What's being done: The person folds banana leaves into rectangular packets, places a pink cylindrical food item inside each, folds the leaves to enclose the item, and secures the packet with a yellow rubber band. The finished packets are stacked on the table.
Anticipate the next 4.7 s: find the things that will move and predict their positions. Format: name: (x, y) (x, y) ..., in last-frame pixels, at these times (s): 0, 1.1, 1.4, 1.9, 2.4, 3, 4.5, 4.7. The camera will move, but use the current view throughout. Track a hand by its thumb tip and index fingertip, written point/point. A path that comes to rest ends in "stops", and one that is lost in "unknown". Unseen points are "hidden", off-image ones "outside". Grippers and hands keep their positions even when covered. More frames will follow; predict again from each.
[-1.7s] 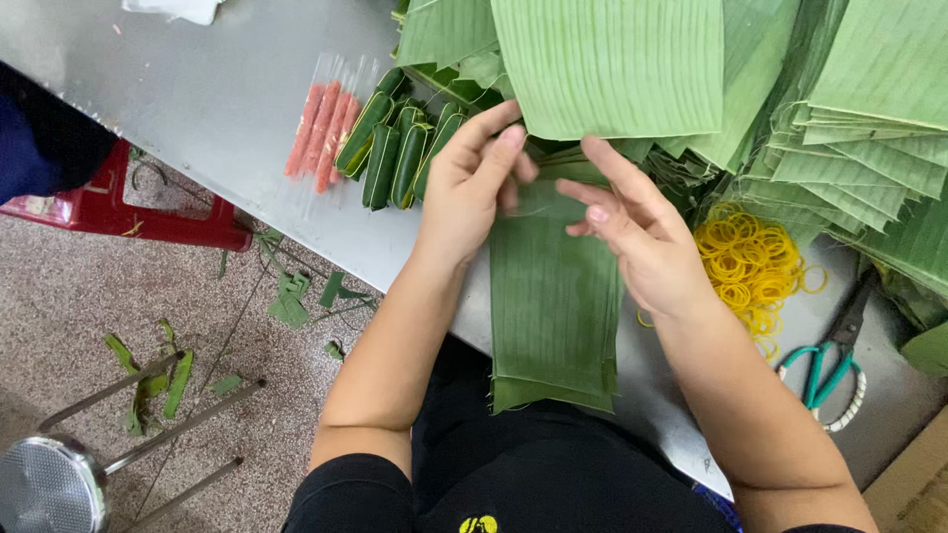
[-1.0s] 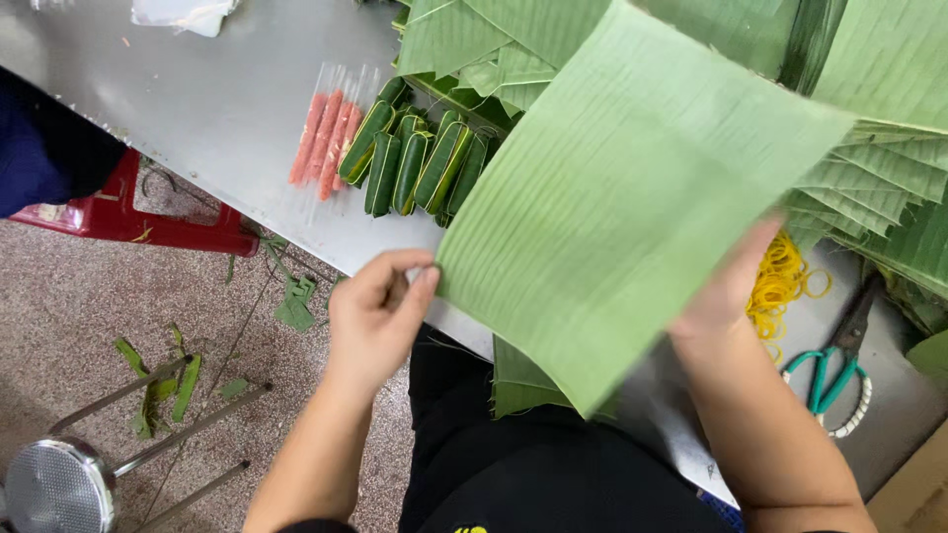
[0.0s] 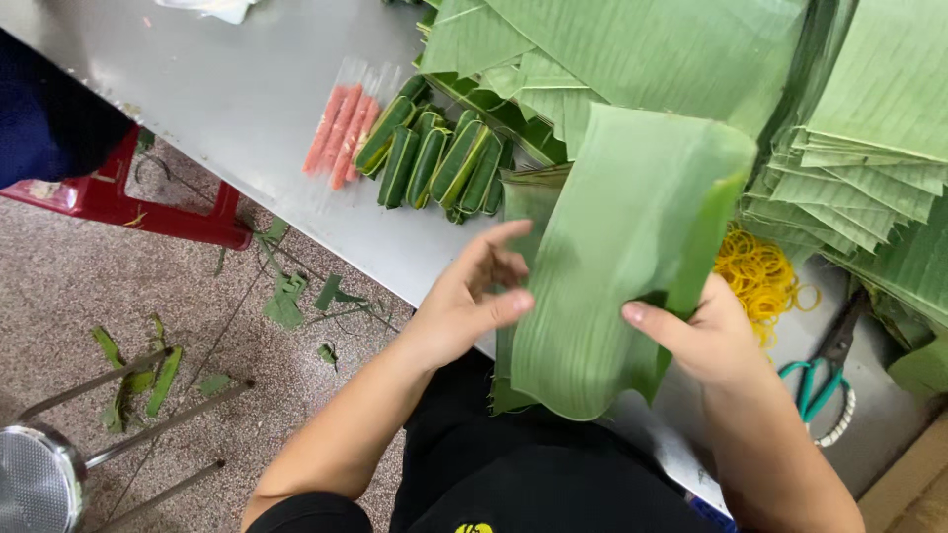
pale rectangular banana leaf: (622, 259) (570, 202) (417, 180) (626, 252) (551, 324) (575, 323) (561, 283) (561, 283)
pink sausage in clear plastic: (323, 129) (323, 129) (323, 129) (323, 129) (323, 129) (323, 129) (551, 304) (553, 317)
left hand: (526, 299)/(527, 229) (543, 267)/(564, 254) (435, 214)/(469, 206) (568, 310)/(593, 301) (545, 275)/(562, 282) (564, 348)/(566, 325) (510, 304)/(524, 298) (506, 320)/(513, 329)
right hand: (627, 312)/(617, 286) (591, 295)/(589, 269) (803, 289)/(743, 337) (614, 299)/(651, 214) (565, 451)/(537, 356) (587, 318)/(577, 291) (589, 325)/(575, 326) (596, 325)/(593, 338)

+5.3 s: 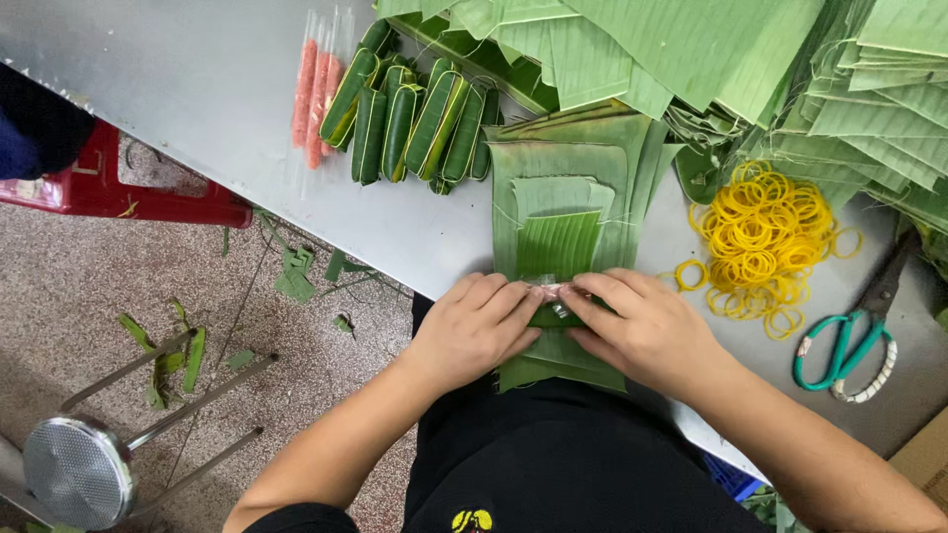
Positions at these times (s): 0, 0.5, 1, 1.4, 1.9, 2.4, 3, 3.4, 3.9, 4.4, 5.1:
pale rectangular banana leaf: (558, 249) (560, 240) (555, 238) (559, 271) (570, 265) (568, 270) hidden hidden hidden hidden hidden
dark banana leaf wrapper: (560, 266) (560, 266) (567, 285) (563, 253) (571, 251) (565, 247) (556, 230) (558, 213) (556, 169) (570, 245) (579, 320)
left hand: (530, 331)/(533, 294) (545, 298)/(548, 275) (542, 364)/(552, 345) (537, 343)/(551, 322) (558, 276)/(553, 260) (550, 294)/(548, 270) (546, 264)/(546, 237) (546, 248)/(550, 217) (544, 198)/(541, 136) (567, 264)/(569, 214) (562, 311)/(579, 253)
right hand: (578, 334)/(569, 297) (573, 297)/(569, 265) (577, 282)/(563, 250) (581, 336)/(569, 297) (574, 321)/(572, 283) (573, 291)/(572, 264) (568, 266)/(569, 233) (576, 248)/(570, 207) (561, 202)/(567, 150) (593, 260)/(609, 176) (576, 370)/(576, 265)

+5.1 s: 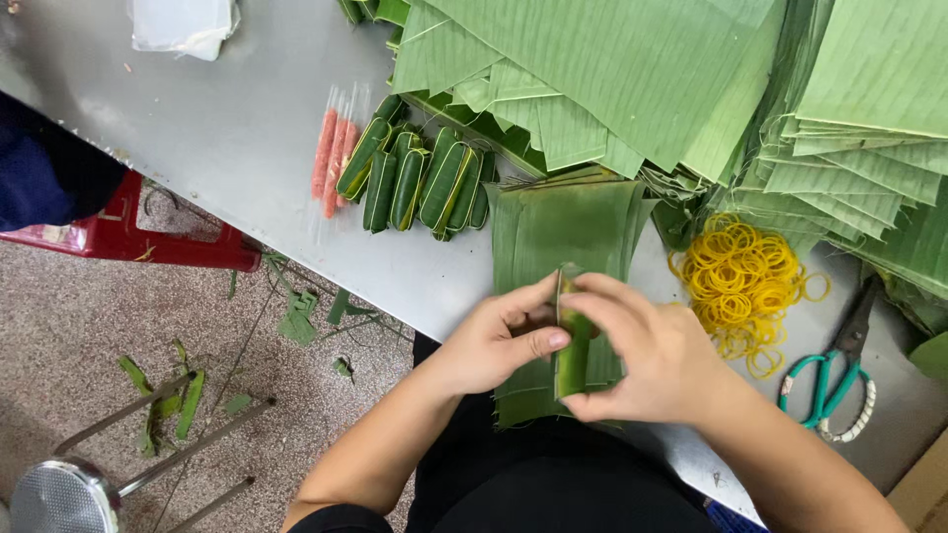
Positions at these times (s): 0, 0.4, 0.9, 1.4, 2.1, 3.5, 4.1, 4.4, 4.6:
dark banana leaf wrapper: (572, 338) (567, 317) (576, 359) (585, 354) (596, 348) (574, 367) (517, 296) (472, 279) (487, 312)
yellow rubber band: hidden hidden hidden hidden hidden (587, 322) (542, 329) (514, 320) (522, 311)
left hand: (560, 340)/(574, 286) (555, 373)/(552, 262) (560, 366)/(586, 297) (557, 358)/(595, 336) (575, 385)/(607, 309) (560, 405)/(567, 300) (523, 348)/(511, 246) (464, 313)/(491, 246) (527, 351)/(440, 257)
right hand: (574, 396)/(572, 297) (570, 361)/(564, 286) (564, 370)/(558, 342) (559, 365)/(557, 334) (619, 327)/(605, 315) (601, 343)/(592, 342) (550, 367)/(556, 360) (548, 406)/(548, 381) (642, 350)/(567, 327)

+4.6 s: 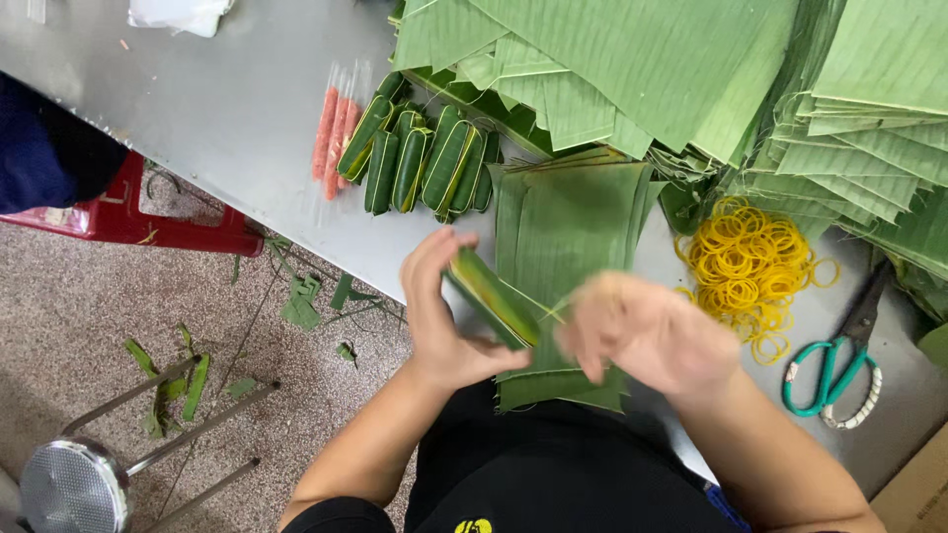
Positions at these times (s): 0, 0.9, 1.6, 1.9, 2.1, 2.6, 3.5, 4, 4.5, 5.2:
dark banana leaf wrapper: (490, 299) (565, 357) (426, 197) (409, 143) (408, 147) (396, 156) stops
yellow rubber band: (526, 299) (601, 346) (427, 197) (415, 140) (414, 145) (405, 155) stops
tapered glossy banana leaf: (640, 56) (640, 56) (640, 56) (651, 29) (643, 41) (664, 10) (626, 207) (474, 200) (558, 252) (560, 236)
left hand: (529, 340)/(443, 243) (554, 430)/(588, 299) (440, 247)/(402, 154) (402, 204)/(418, 142) (413, 207)/(417, 143) (537, 282)/(556, 254) (489, 259)/(505, 246) (469, 245)/(473, 226) (534, 301)/(544, 281) (544, 285)/(559, 274)
right hand: (648, 340)/(571, 316) (605, 326)/(576, 315) (599, 125)/(616, 92) (606, 73)/(611, 47) (687, 24)/(684, 18) (705, 107)/(712, 100) (678, 252)/(636, 232) (719, 277)/(692, 324) (598, 321)/(584, 272) (565, 327)/(560, 294)

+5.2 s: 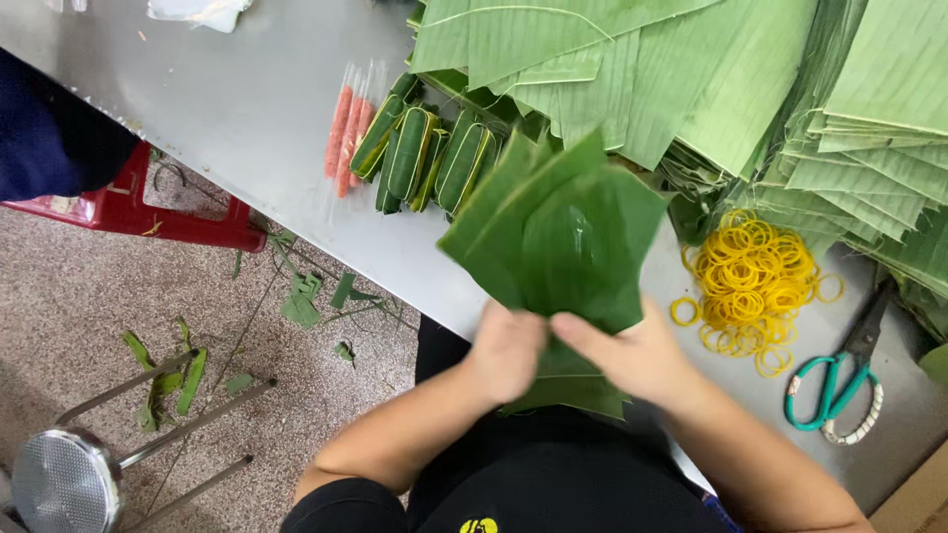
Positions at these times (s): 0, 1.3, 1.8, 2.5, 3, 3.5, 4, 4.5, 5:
tapered glossy banana leaf: (563, 237) (595, 286) (556, 340) (589, 291) (570, 271) (570, 264) (575, 275) (574, 271) (574, 262)
pink sausage in clear plastic: (338, 130) (338, 130) (338, 130) (338, 130) (335, 120) (545, 325) (566, 304) (565, 298) hidden
left hand: (547, 286)/(561, 276) (556, 340)/(576, 324) (546, 299)/(566, 271) (454, 268)/(429, 226) (334, 131)/(325, 133) (539, 321)/(540, 311) (526, 292)/(538, 281) (544, 300)/(532, 297) (552, 280)/(561, 249)
right hand: (567, 328)/(562, 295) (592, 304)/(590, 257) (598, 366)/(560, 343) (578, 304)/(563, 272) (543, 330)/(532, 292) (589, 316)/(563, 282) (601, 322)/(594, 314) (586, 311)/(596, 300) (579, 301)/(581, 275)

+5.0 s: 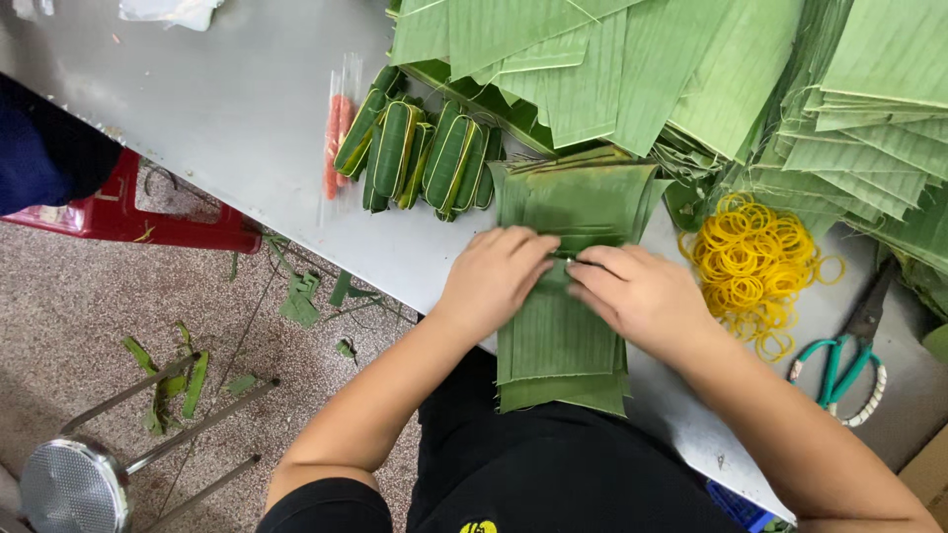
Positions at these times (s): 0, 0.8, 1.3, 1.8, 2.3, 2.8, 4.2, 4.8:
tapered glossy banana leaf: (569, 255) (558, 251) (566, 326) (564, 303) hidden hidden hidden hidden
dark banana leaf wrapper: (563, 289) (566, 291) (570, 279) (566, 271) (568, 267) (571, 247) (564, 299) (595, 317)
left hand: (547, 273)/(555, 242) (548, 378)/(559, 358) (550, 384)/(554, 356) (549, 300)/(546, 277) (553, 301)/(552, 285) (564, 271)/(557, 251) (572, 307)/(583, 272) (572, 374)/(577, 243)
right hand: (575, 294)/(576, 267) (580, 274)/(571, 247) (593, 386)/(576, 310) (578, 341)/(575, 310) (580, 317)/(579, 293) (582, 286)/(582, 256) (591, 321)/(596, 252) (606, 366)/(604, 283)

